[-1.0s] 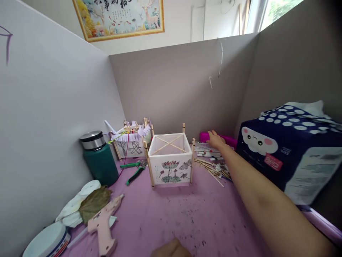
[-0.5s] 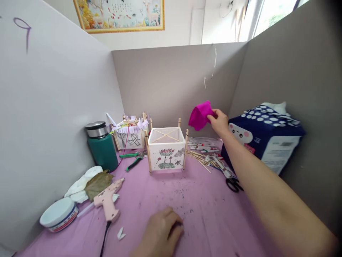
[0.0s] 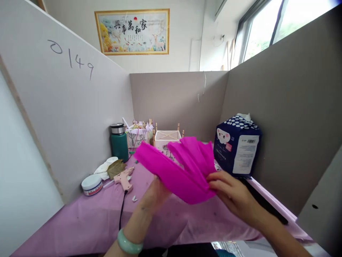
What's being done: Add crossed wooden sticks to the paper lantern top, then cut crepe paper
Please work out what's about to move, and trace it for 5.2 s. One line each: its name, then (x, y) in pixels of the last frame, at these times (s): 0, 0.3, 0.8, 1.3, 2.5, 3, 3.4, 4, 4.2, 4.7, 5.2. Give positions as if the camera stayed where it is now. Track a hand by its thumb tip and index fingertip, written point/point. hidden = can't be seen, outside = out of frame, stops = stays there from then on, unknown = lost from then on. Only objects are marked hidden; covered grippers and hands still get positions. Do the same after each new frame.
magenta crepe paper sheet: (184, 170) (182, 168) (171, 187) (168, 191) (175, 188) (176, 181) (177, 165) (178, 185) (177, 168) (177, 182) (174, 189)
right hand: (216, 186)/(209, 185) (211, 181)/(205, 177) (210, 181)/(206, 176) (192, 179)/(187, 177) (200, 176)/(202, 178) (201, 162)/(201, 161) (207, 139)/(207, 137) (207, 187)/(200, 185) (201, 175)/(199, 176) (213, 195)/(212, 199) (179, 193)/(173, 182)

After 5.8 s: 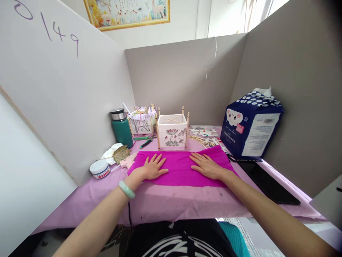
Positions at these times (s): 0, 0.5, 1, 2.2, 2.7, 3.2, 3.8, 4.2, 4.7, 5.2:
left hand: (168, 170)/(165, 158) (177, 181)/(167, 167) (133, 164)/(129, 163) (156, 151)/(158, 149) (177, 170)/(173, 158) (175, 169)/(172, 155) (167, 170)/(166, 157) (148, 178)/(152, 178) (148, 173)/(149, 175) (150, 168)/(147, 169)
right hand: (191, 166)/(189, 156) (195, 179)/(194, 164) (196, 179)/(193, 167) (196, 150)/(195, 149) (194, 160)/(197, 152) (214, 173)/(210, 170) (212, 171)/(208, 159) (224, 177)/(220, 177) (226, 176)/(224, 178) (221, 170)/(228, 173)

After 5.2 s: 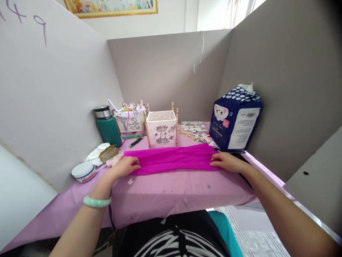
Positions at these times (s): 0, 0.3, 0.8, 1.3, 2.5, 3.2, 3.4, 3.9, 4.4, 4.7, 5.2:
left hand: (140, 166)/(137, 168) (145, 165)/(145, 162) (191, 190)/(189, 174) (191, 187)/(189, 172) (173, 188)/(170, 171) (146, 184)/(147, 171) (141, 183)/(140, 170) (161, 185)/(160, 169) (163, 187)/(164, 173) stops
right hand: (209, 164)/(215, 166) (210, 165)/(215, 166) (212, 164)/(215, 165) (200, 169)/(198, 161) (199, 182)/(202, 168) (199, 182)/(202, 168) (199, 182)/(201, 168) (177, 185)/(178, 167) (170, 190)/(175, 171) (192, 181)/(197, 167) (204, 174)/(210, 163)

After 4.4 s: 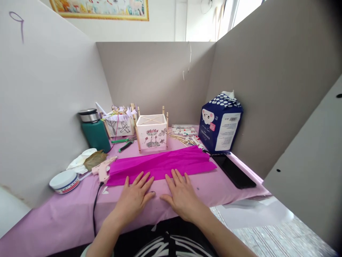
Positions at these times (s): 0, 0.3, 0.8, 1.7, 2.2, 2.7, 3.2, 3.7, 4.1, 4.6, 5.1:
magenta crepe paper sheet: (160, 165) (160, 166) (163, 165) (167, 166) stops
pink hot glue gun: (102, 169) (102, 169) (102, 169) (102, 169) (102, 169) (103, 167) (104, 157) (97, 165) stops
left hand: (153, 193)/(155, 178) (153, 192)/(154, 178) (155, 194)/(155, 177) (142, 193)/(142, 177) (137, 193)/(137, 178) (107, 170)/(98, 173) (103, 165)/(98, 164) (125, 175)/(129, 175) (136, 162)/(137, 157) (160, 183)/(157, 170) (149, 189)/(143, 175)
right hand: (160, 195)/(166, 175) (182, 184)/(187, 170) (194, 176)/(199, 165) (193, 180)/(196, 169) (193, 179)/(195, 169) (194, 180)/(195, 170) (194, 180)/(195, 170) (193, 180)/(197, 169) stops

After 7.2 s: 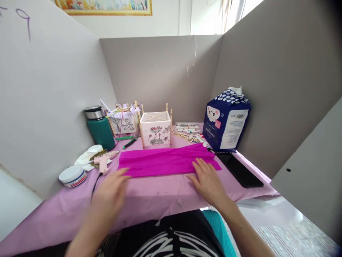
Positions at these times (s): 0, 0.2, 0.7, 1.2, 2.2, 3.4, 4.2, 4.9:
left hand: (138, 183)/(145, 175) (167, 181)/(166, 168) (153, 184)/(151, 170) (133, 185)/(124, 174) (147, 189)/(145, 172) (190, 193)/(185, 172) (165, 194)/(159, 175) (136, 190)/(133, 175)
right hand: (187, 176)/(191, 163) (166, 186)/(167, 168) (174, 184)/(178, 167) (203, 175)/(211, 164) (195, 181)/(197, 167) (194, 181)/(197, 166) (195, 185)/(195, 171) (189, 180)/(192, 166)

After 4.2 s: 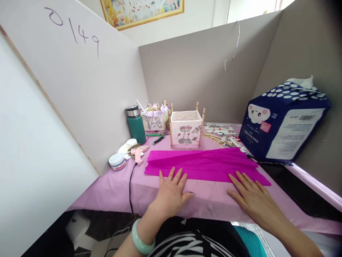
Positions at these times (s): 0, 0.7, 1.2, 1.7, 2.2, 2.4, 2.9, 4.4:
magenta crepe paper sheet: (201, 165) (198, 164) (194, 162) (192, 163) (192, 163) (194, 163) (197, 164) (194, 164)
left hand: (195, 194)/(188, 174) (165, 183)/(162, 169) (161, 186)/(161, 171) unknown
right hand: (229, 193)/(228, 177) (222, 186)/(225, 171) (163, 190)/(171, 170) (212, 186)/(222, 173) (242, 183)/(256, 174) (234, 182)/(246, 171) (236, 185)/(247, 173) (241, 152)/(245, 149)

